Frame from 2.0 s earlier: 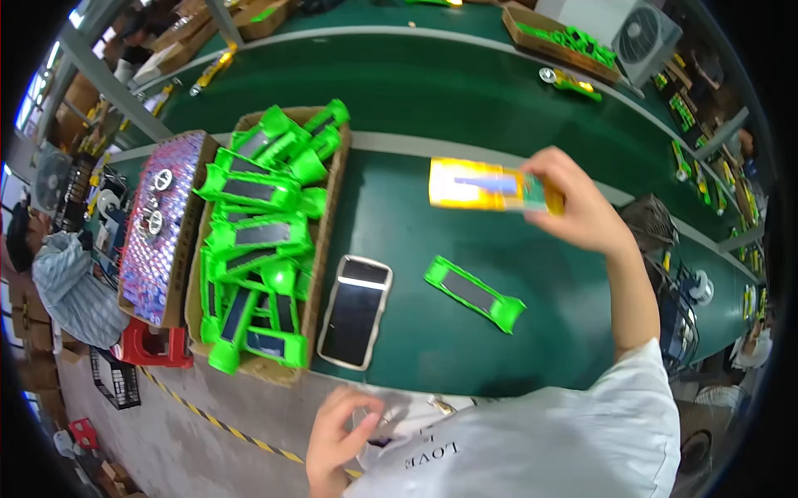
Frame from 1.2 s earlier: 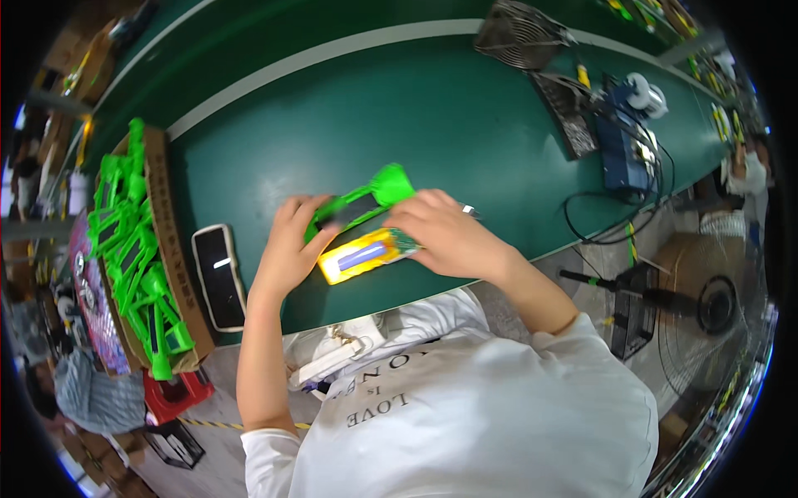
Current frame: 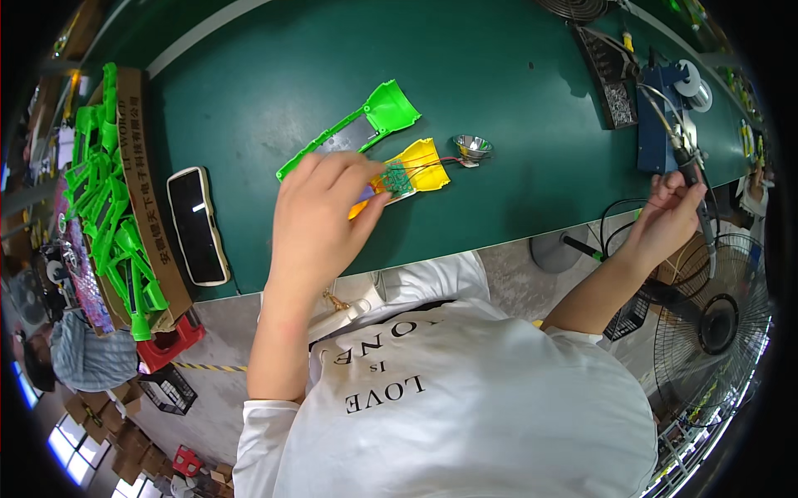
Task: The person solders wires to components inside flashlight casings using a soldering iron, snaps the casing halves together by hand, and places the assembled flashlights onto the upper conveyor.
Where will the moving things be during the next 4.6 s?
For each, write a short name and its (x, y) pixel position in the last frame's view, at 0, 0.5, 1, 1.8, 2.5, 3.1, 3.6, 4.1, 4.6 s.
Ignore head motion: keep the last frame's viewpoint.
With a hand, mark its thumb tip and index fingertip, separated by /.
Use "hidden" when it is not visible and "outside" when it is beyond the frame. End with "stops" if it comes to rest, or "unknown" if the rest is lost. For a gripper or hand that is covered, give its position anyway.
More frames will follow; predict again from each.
yellow flashlight casing half with electronics: (387, 183) (335, 222) stops
soldering iron with solder feed tube: (690, 168) (666, 158) (579, 102) (394, 103) (381, 123) (379, 125) (379, 125) (402, 96) (424, 71)
left hand: (375, 193)/(371, 172) (420, 174)/(417, 167) (302, 206)/(298, 197) (293, 196)/(294, 190) (290, 192)/(292, 196) stops
right hand: (701, 188)/(686, 160) (686, 181)/(667, 150) (605, 115)/(588, 86) (398, 97)/(394, 87) (385, 125)/(382, 111) stops

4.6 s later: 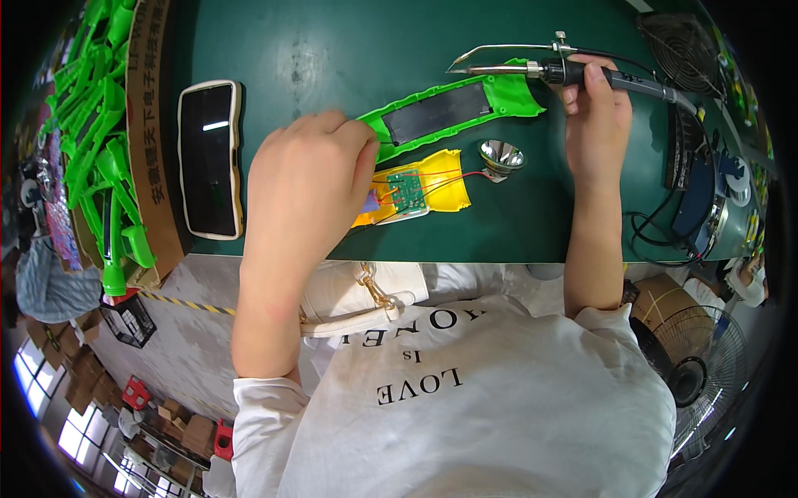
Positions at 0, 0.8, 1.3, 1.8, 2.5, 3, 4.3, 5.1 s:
soldering iron with solder feed tube: (567, 73) (543, 86) (594, 112) (557, 124) (546, 126) (545, 125) (604, 108) (621, 103)
left hand: (365, 147)/(359, 147) (424, 170)/(424, 162) (412, 158)/(412, 148) (407, 140)/(404, 136) (410, 136)/(404, 138) (409, 135)/(403, 133) (409, 134)/(402, 137) (399, 136)/(394, 113)
right hand: (589, 66)/(570, 59) (568, 78)/(551, 76) (609, 109)/(605, 95) (553, 124)/(562, 111) (540, 124)/(547, 112) (544, 127)/(543, 111) (622, 102)/(614, 91) (643, 104)/(631, 94)

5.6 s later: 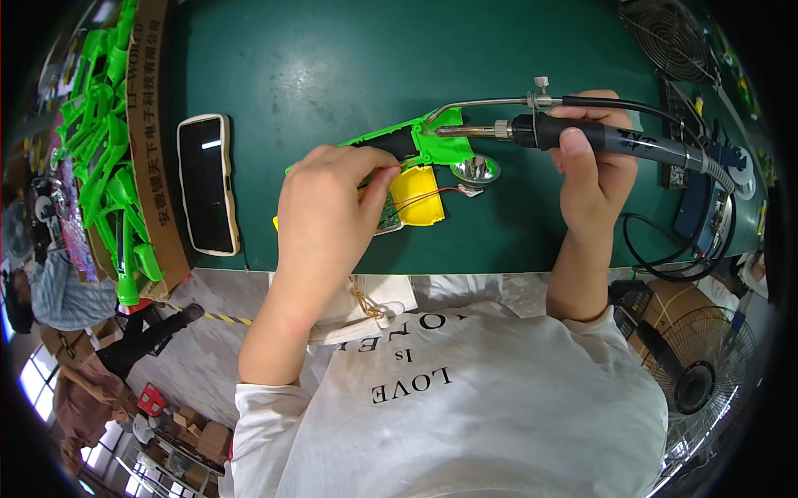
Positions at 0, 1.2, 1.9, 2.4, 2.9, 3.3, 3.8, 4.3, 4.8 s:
soldering iron with solder feed tube: (546, 131) (509, 145) (505, 144) (506, 144) (504, 145) (506, 145) (506, 145) (523, 139) (552, 126)
left hand: (388, 174)/(386, 165) (378, 161)/(375, 157) unknown
right hand: (556, 131)/(560, 113) (499, 151)/(506, 135) (498, 150)/(506, 133) (497, 152)/(506, 134) (497, 153)/(503, 134) (497, 153)/(503, 134) (494, 153)/(504, 135) (523, 141)/(527, 123) (561, 127)/(562, 111)

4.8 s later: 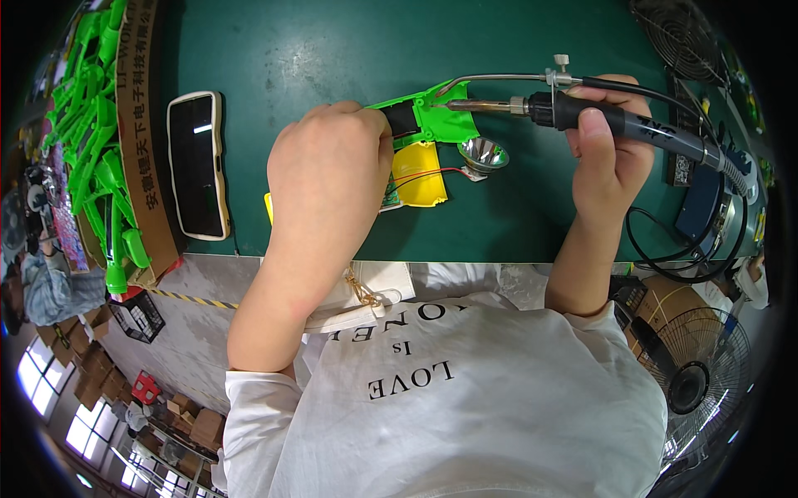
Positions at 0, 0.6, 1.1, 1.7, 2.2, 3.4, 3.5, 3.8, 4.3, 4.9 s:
yellow flashlight casing half with electronics: (407, 179) (407, 179) (407, 179) (407, 179) (368, 223) hidden hidden hidden hidden hidden
green flashlight casing half with solar panel: (397, 120) (397, 120) (389, 125) (372, 147) (363, 199) hidden hidden hidden hidden hidden
soldering iron with solder feed tube: (566, 111) (571, 108) (598, 99) (611, 102) (605, 109) (583, 84) (579, 83) (535, 69) (480, 3) (469, 31)
right hand: (576, 113)/(577, 96) (590, 106)/(581, 87) (613, 96)/(610, 81) (625, 100)/(617, 84) (612, 109)/(617, 99) (587, 78)/(579, 77) (589, 77)/(578, 77) (557, 60)/(539, 54) outside (486, 22)/(468, 21)

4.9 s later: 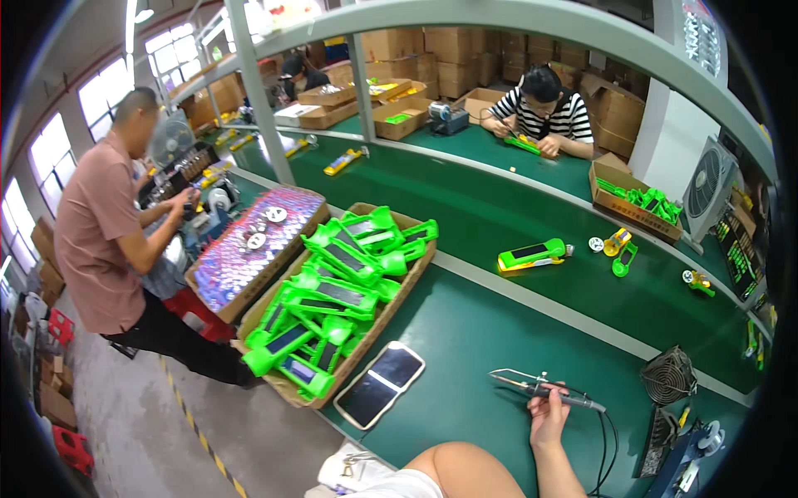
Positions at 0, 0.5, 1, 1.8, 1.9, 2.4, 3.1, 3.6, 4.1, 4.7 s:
left hand: outside (454, 448)/(464, 450) (450, 425)/(470, 422) (479, 438)/(479, 443) (481, 438)/(483, 443) (489, 440)/(492, 441) (538, 379)/(542, 368) (569, 329)/(573, 317) (637, 399)/(633, 401) (560, 415)/(632, 468)

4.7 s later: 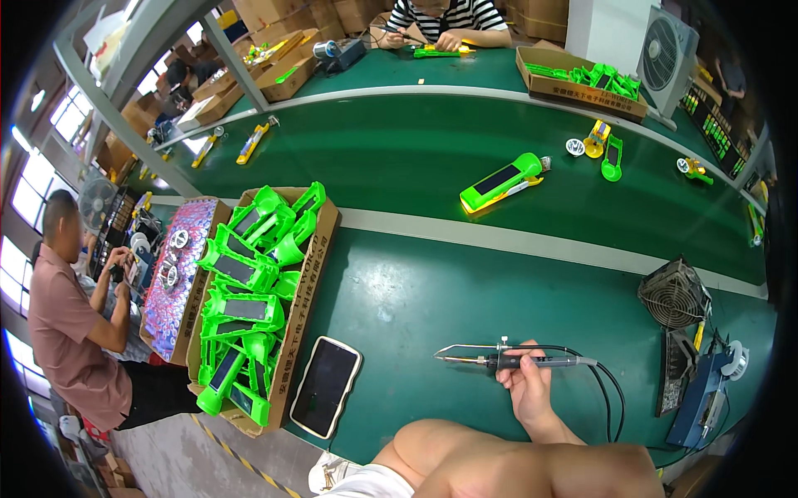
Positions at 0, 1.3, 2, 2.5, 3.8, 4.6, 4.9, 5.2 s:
soldering iron with solder feed tube: (507, 361) (508, 362) (513, 358) (508, 360) (507, 359) (511, 350) (509, 345) (514, 342)
right hand: (527, 354)/(513, 357) (526, 355)/(515, 355) (530, 355)/(518, 353) (526, 354)/(515, 355) (526, 353)/(515, 354) (526, 344)/(512, 345) (526, 337)/(511, 338) (529, 336)/(514, 338)

